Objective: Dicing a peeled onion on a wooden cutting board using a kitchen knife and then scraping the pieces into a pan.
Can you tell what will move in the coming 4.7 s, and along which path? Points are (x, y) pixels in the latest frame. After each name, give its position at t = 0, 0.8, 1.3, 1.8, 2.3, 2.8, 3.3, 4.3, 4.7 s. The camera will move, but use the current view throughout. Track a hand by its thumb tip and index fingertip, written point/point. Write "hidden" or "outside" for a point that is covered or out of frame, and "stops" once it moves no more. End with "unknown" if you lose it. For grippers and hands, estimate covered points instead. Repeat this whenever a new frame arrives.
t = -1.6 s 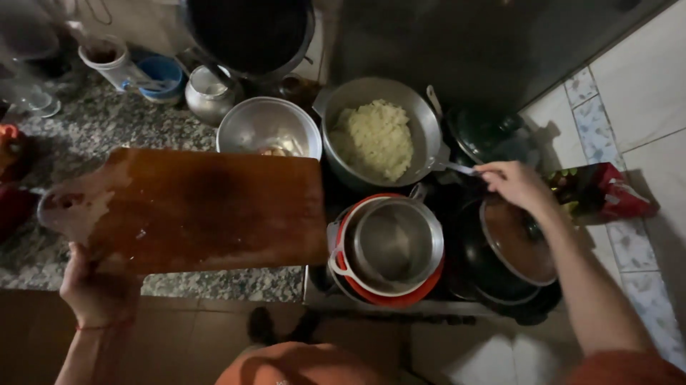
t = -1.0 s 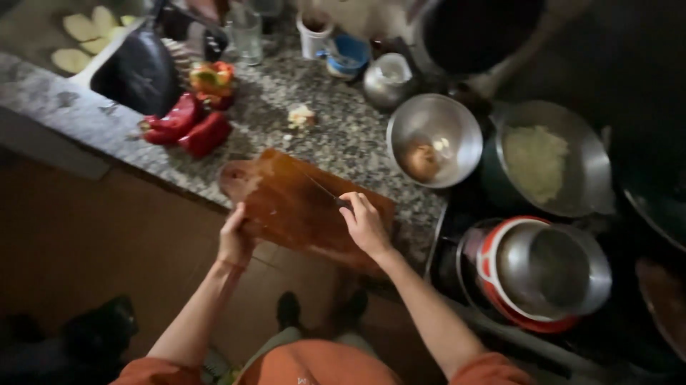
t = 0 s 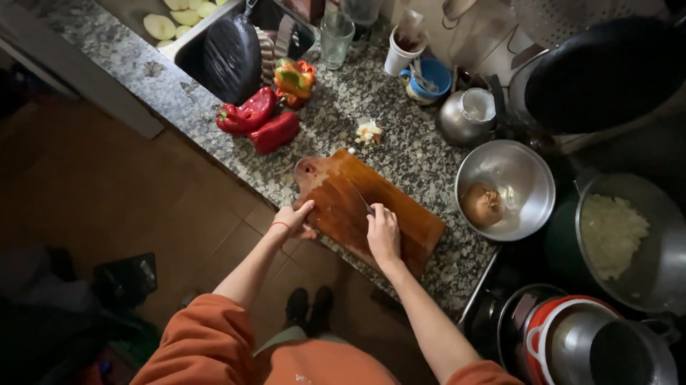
wooden cutting board: (368, 212) (364, 230) stops
kitchen knife: (368, 207) (203, 85) (137, 3) outside outside outside outside (330, 173) (392, 245)
peeled onion half: hidden hidden (217, 30) (217, 30) (217, 30) (208, 29) (167, 12) (309, 187) (345, 222)
left hand: (312, 200)/(308, 216) (171, 86)/(184, 100) (102, 8)/(106, 13) (177, 25)/(185, 3) (199, 6)/(184, 6) (189, 3)/(163, 5) outside (294, 194)/(294, 168) (334, 248)/(349, 223)
right hand: (368, 215)/(372, 208) (207, 90)/(208, 81) (142, 15)/(147, 10) outside outside outside outside (330, 185)/(334, 180) (392, 258)/(397, 248)

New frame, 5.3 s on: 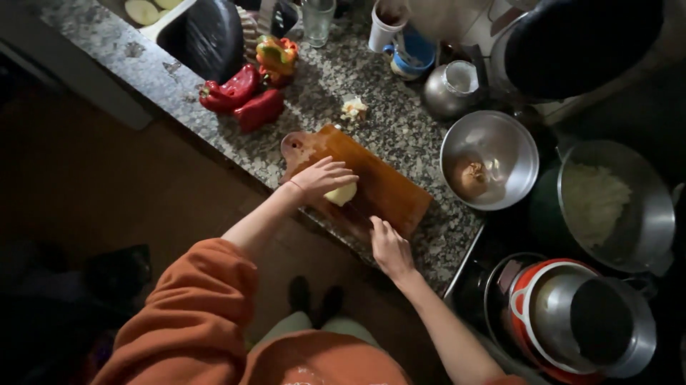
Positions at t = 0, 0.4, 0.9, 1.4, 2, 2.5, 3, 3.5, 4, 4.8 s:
kitchen knife: (367, 216) (354, 208) (356, 204) stops
left hand: (332, 200)/(357, 174) (334, 208)/(357, 170) (338, 184)/(358, 172) (337, 192)/(359, 170) (333, 189)/(357, 172) (334, 195)/(357, 174) (339, 191)/(359, 174) (331, 194)/(358, 173) stops
right hand: (373, 230)/(373, 217) (358, 215)/(366, 212) (359, 213)/(367, 201) (360, 216)/(365, 203) (361, 211)/(366, 198) stops

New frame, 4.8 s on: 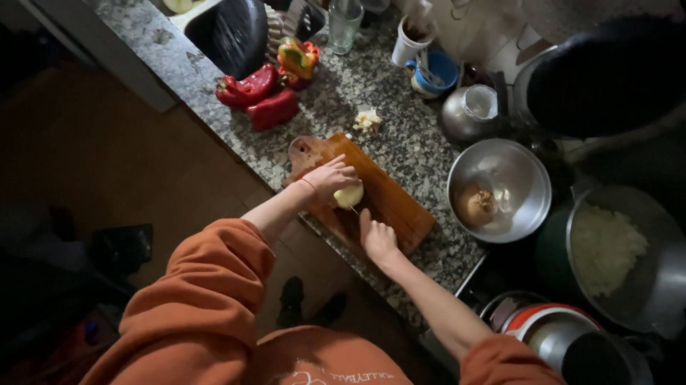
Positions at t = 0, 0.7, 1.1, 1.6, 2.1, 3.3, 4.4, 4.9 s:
right hand: (366, 225)/(368, 210) (368, 225)/(372, 211) (371, 228)/(371, 211) (366, 224)/(372, 211) (370, 221)/(374, 210) (368, 224)/(376, 219) (371, 223)/(378, 221) (372, 224)/(374, 210)

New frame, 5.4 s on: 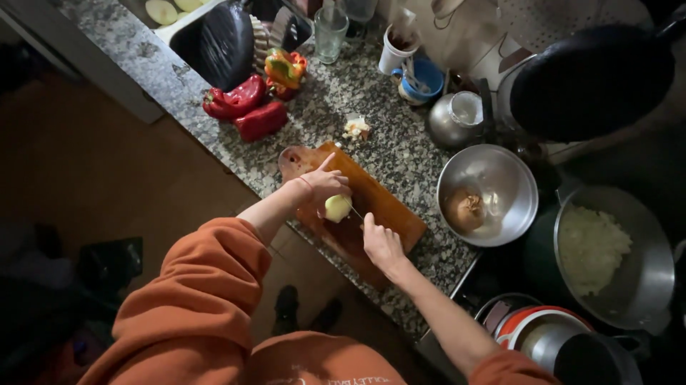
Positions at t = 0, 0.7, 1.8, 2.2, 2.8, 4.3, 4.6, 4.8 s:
kitchen knife: (360, 216) (361, 214) (357, 210) (361, 210) (358, 211) (352, 206) (350, 205) (362, 222)
left hand: (318, 217)/(348, 197) (319, 217)/(351, 194) (317, 217)/(346, 196) (315, 215)/(347, 194) (314, 218)/(346, 197) (344, 214)/(329, 184) stops
right hand: (365, 226)/(371, 223) (366, 223)/(372, 217) (362, 217)/(366, 211) (364, 219)/(372, 216) (361, 218)/(368, 210) (355, 225)/(363, 227) (357, 224)/(362, 220) (365, 241)/(374, 237)

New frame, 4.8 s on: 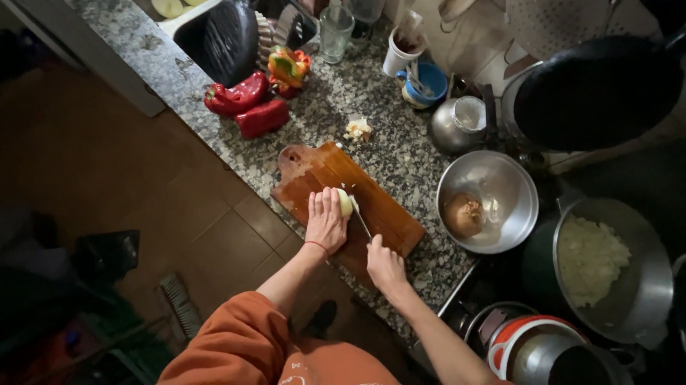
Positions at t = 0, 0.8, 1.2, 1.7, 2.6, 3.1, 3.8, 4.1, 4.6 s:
kitchen knife: (366, 228) (358, 226) (359, 222) (359, 230) (354, 216) (358, 234) (353, 214) (350, 213) (351, 223)
right hand: (367, 247)/(377, 243) (362, 243)/(369, 237) (359, 237)/(369, 238) (365, 250)/(372, 239) (359, 237)/(363, 229) (362, 254)/(371, 251) (356, 228)/(362, 218) (354, 227)/(359, 218) (352, 239)/(357, 236)

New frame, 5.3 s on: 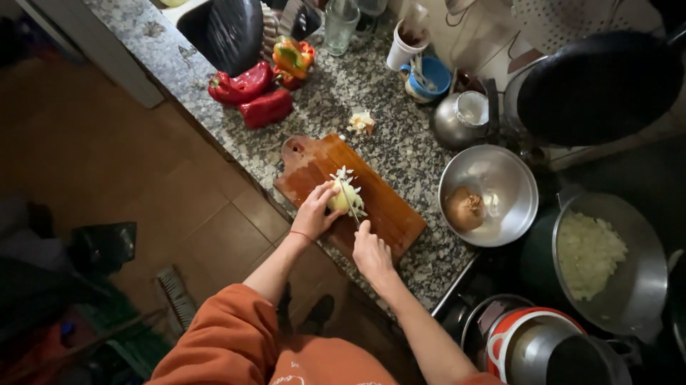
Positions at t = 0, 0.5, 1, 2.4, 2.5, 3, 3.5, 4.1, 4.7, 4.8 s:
right hand: (357, 233)/(365, 232) (358, 232)/(363, 221) (355, 228)/(359, 217) (350, 220)/(357, 217) (352, 225)/(357, 215) (359, 242)/(364, 228) (356, 234)/(365, 230) (351, 226)/(357, 223) (349, 226)/(355, 216) (354, 243)/(359, 232)

